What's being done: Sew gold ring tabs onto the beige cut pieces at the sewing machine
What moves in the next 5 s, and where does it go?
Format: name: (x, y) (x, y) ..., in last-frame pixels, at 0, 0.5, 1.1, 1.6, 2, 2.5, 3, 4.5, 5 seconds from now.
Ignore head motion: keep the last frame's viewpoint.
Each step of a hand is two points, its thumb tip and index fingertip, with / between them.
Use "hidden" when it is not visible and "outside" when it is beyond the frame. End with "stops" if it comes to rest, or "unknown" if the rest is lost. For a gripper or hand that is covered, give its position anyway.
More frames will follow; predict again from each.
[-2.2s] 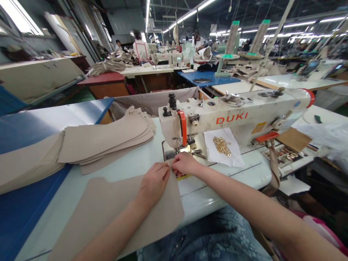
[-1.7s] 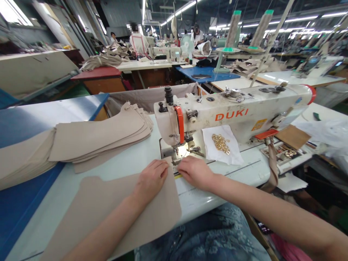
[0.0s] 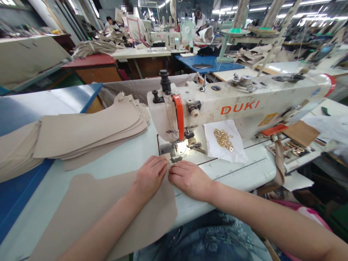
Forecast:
beige cut piece: (111, 210) (110, 210) (120, 199) (126, 187) (128, 186) (126, 192) (123, 191) (109, 222) (89, 168)
beige tab with gold ring: (167, 158) (167, 158) (173, 153) hidden hidden hidden hidden hidden hidden
left hand: (168, 164)/(170, 166) (166, 166)/(170, 165) (171, 158)/(175, 158) (173, 150)/(176, 151) (174, 149)/(176, 151) (174, 150)/(176, 151) (173, 156)/(175, 151) (166, 174)/(171, 166) unknown
right hand: (170, 180)/(171, 181) (169, 175)/(171, 175) (175, 167)/(178, 168) (178, 160)/(178, 160) (178, 159)/(178, 159) (179, 162)/(179, 161) (178, 166)/(179, 165) (173, 186)/(171, 183) (175, 185)/(167, 179)

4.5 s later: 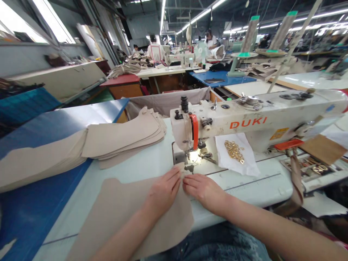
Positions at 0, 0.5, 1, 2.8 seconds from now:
beige cut piece: (133, 215) (124, 167) (116, 130) (123, 132)

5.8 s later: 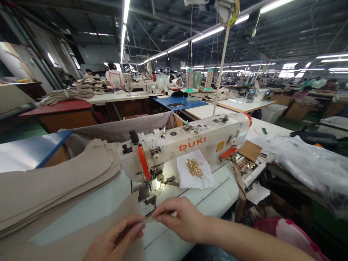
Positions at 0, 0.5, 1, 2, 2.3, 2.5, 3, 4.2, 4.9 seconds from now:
small beige tab strip: (148, 219) hidden hidden (136, 218) (136, 217) (140, 216) (136, 222) (130, 230) (135, 227)
gold ring: hidden hidden hidden (142, 212) (141, 211) (142, 212) (139, 219) (136, 225) (138, 224)
right hand: (158, 212)/(155, 212) (198, 168)/(199, 164) unknown

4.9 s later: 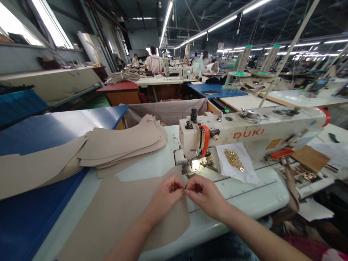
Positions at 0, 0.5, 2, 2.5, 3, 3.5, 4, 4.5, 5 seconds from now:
beige cut piece: (124, 212) (124, 212) (124, 212) (124, 212) (124, 212) (124, 212) (124, 212) (133, 217) (136, 219)
small beige tab strip: (183, 190) (185, 187) (190, 191) (188, 189) (188, 190) (188, 190) (190, 189) (184, 182) (184, 174)
gold ring: (185, 188) (187, 186) (193, 191) (191, 188) (191, 190) (191, 190) (194, 188) (188, 182) hidden
left hand: (184, 192)/(182, 191) (187, 188)/(186, 188) (189, 194)/(190, 198) (187, 192)/(190, 192) (187, 191)/(189, 193) (188, 192)/(191, 194) (185, 186)/(187, 188) (182, 192)/(181, 174) (184, 180)/(186, 183)
right hand: (186, 193)/(188, 192) (189, 187)/(191, 191) (191, 191)/(195, 193) (191, 190)/(192, 193) (193, 192)/(191, 193) (193, 192)/(191, 195) (197, 192)/(197, 195) (188, 185)/(190, 186) (187, 181)/(187, 185)

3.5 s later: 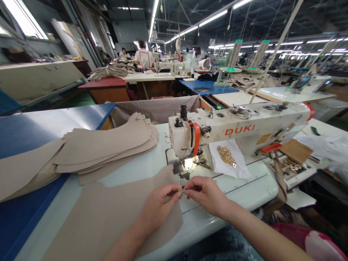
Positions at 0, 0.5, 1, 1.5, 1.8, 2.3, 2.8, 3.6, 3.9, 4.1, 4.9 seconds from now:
beige cut piece: (110, 217) (110, 217) (120, 225) (123, 228) (123, 228) (123, 228) (121, 226) (123, 225) stops
small beige tab strip: (181, 191) (183, 189) (177, 183) (176, 174) stops
gold ring: (184, 191) (187, 189) (181, 183) hidden hidden hidden hidden hidden hidden hidden hidden
left hand: (181, 193)/(184, 195) (177, 187)/(179, 189) (174, 193)/(174, 175) (177, 181)/(179, 183) (176, 181)/(178, 185) (176, 180)/(179, 182) (178, 180)/(178, 183) (179, 180)/(181, 183) stops
right hand: (186, 193)/(184, 195) (191, 192)/(190, 195) (181, 185)/(183, 186) (179, 181)/(179, 186) (180, 179)/(180, 185) (193, 209)/(190, 207) (181, 202)/(181, 201) (182, 202)/(181, 202) (182, 202)/(181, 202) (182, 202)/(181, 202) (181, 194)/(181, 193)

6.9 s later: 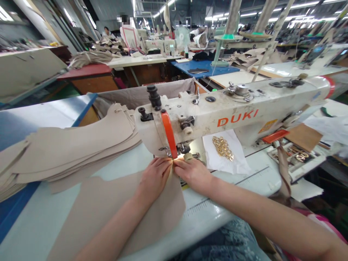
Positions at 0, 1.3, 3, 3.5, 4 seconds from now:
beige cut piece: (119, 211) (119, 209) outside (83, 139) (88, 142)
right hand: (175, 174)/(176, 173) (175, 175)/(176, 174) (168, 207)/(158, 203) (169, 208)/(161, 204) (167, 212)/(161, 206)

